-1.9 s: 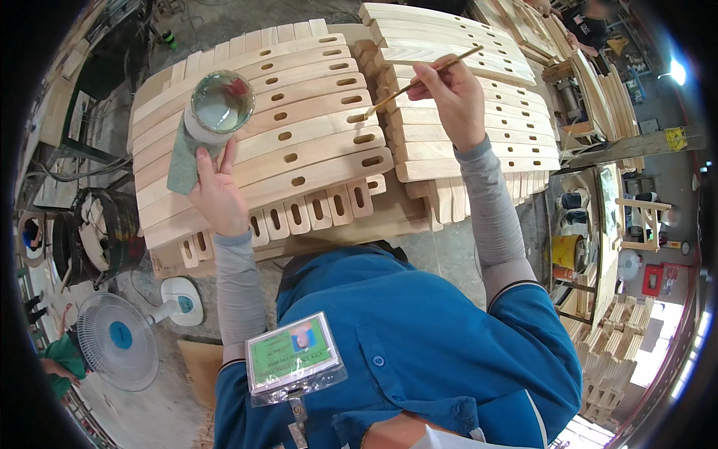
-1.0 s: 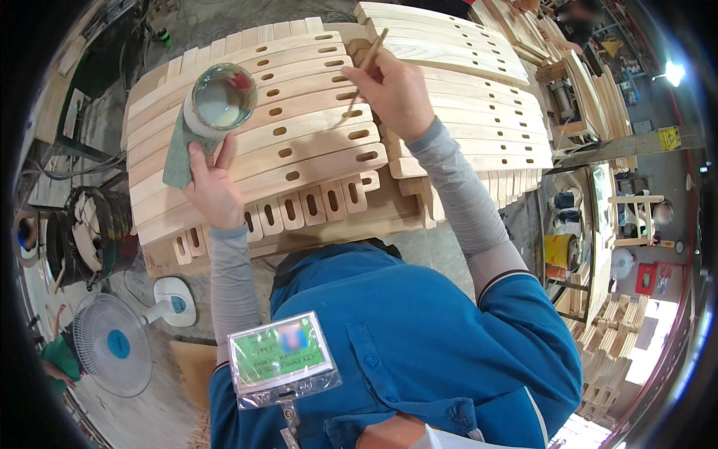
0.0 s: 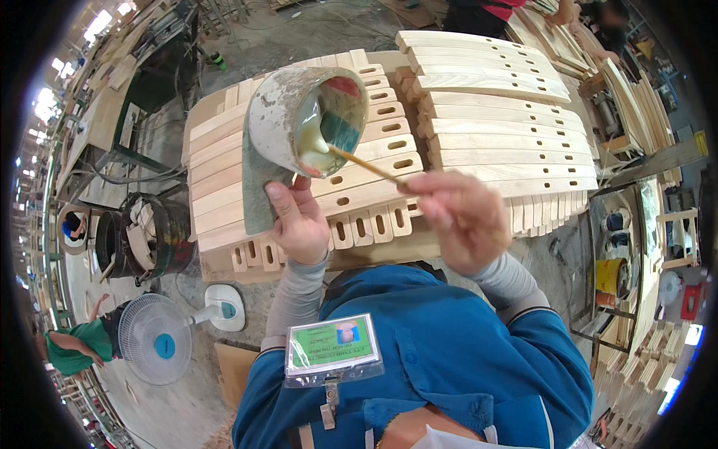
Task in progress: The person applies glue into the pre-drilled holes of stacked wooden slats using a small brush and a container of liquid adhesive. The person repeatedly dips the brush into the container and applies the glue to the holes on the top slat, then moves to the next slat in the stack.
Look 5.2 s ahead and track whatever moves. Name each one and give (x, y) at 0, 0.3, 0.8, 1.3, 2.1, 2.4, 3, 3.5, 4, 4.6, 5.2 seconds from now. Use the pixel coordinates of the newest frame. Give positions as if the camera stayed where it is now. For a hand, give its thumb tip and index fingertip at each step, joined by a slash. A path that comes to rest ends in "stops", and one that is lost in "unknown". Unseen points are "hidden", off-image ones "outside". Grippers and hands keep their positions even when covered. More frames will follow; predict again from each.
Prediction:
glue cup with green flap: (307, 121) (300, 116) (293, 101) (274, 121) (274, 122) (264, 132) (293, 117) (297, 99) (264, 92) (270, 92) (241, 122)
thin wooden glue brush: (411, 186) (416, 191) (410, 178) (442, 89) (400, 87) (433, 94) (456, 127) (460, 113) (421, 171) (426, 150) (422, 72)
left hand: (268, 192)/(260, 154) (254, 192)/(246, 153) (268, 167)/(254, 138) (248, 158)/(249, 145) (250, 158)/(253, 145) (241, 176)/(247, 161) (255, 180)/(244, 149) (249, 167)/(230, 134) (231, 167)/(200, 139) (250, 163)/(219, 136) (243, 169)/(240, 152)
right hand: (418, 211)/(435, 198) (439, 223)/(464, 216) (442, 204)/(460, 196) (436, 78)/(442, 84) (382, 87)/(401, 88) (431, 87)/(434, 88) (434, 135)/(449, 129) (442, 114)/(459, 113) (433, 199)/(457, 189) (443, 161)/(456, 147) (416, 58)/(422, 63)

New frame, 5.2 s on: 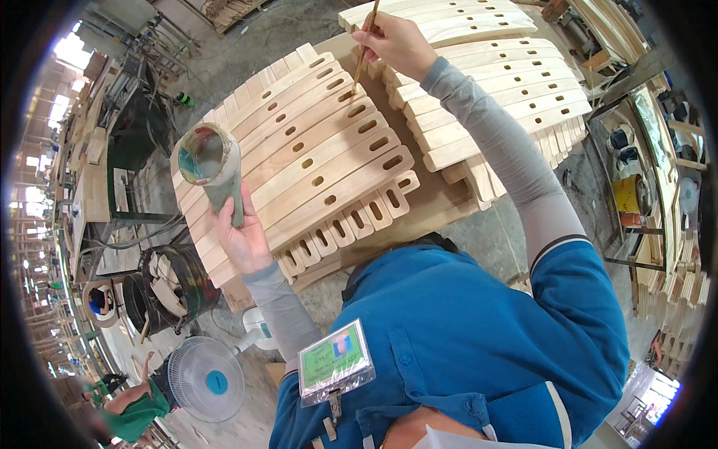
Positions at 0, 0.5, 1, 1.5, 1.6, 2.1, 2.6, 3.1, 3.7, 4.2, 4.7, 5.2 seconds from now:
glue cup with green flap: (209, 157) (230, 148) (231, 150) (256, 130) (243, 133) (218, 131) (223, 137) (238, 146) (238, 146) (237, 138) (244, 118) (209, 134)
thin wooden glue brush: (366, 45) (324, 59) (337, 62) (372, 73) (379, 102) (376, 161) (339, 68) (342, 30) (316, 46) (358, 29) (388, 74) (357, 148)
left hand: (225, 200)/(219, 185) (235, 193)/(236, 179) (234, 195)/(237, 188) (244, 192)/(243, 175) (238, 197)/(232, 179) (227, 203)/(216, 180) (232, 192)/(226, 184) (237, 189)/(237, 179) (238, 188)/(237, 178) (237, 191)/(235, 179) (235, 184)/(221, 165) (217, 204)/(203, 183)
right hand: (354, 34)/(363, 37) (314, 58)/(325, 52) (322, 57)/(333, 53) (363, 75)/(371, 68) (375, 106)/(382, 100) (403, 183)/(416, 164) (361, 56)/(363, 61) (325, 20)/(341, 21) (300, 44)/(313, 38) (358, 20)/(362, 19) (385, 79)/(390, 71) (382, 174)/(397, 154)

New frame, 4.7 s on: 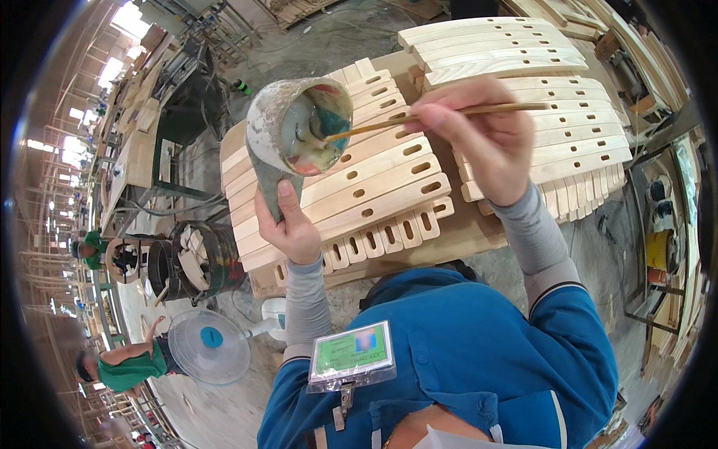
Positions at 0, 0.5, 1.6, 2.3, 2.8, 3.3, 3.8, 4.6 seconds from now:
glue cup with green flap: (300, 127) (266, 136) (291, 141) (292, 142) (289, 143) (290, 137) (257, 145) (271, 95)
thin wooden glue brush: (431, 114) (395, 176) (399, 45) (367, 54) (395, 42) (389, 114) (376, 191) (397, 34)
left hand: (283, 185)/(273, 165) (265, 199)/(254, 179) (283, 181)/(283, 170) (283, 181)/(283, 171) (279, 185)/(279, 174) (278, 193)/(270, 175) (259, 205)/(248, 185) (257, 125)/(257, 118)
right hand: (427, 119)/(433, 111) (414, 202)/(427, 188) (385, 32)/(398, 36) (352, 50)/(363, 47) (393, 33)/(393, 31) (394, 107)/(396, 103) (399, 210)/(407, 197) (389, 14)/(396, 21)

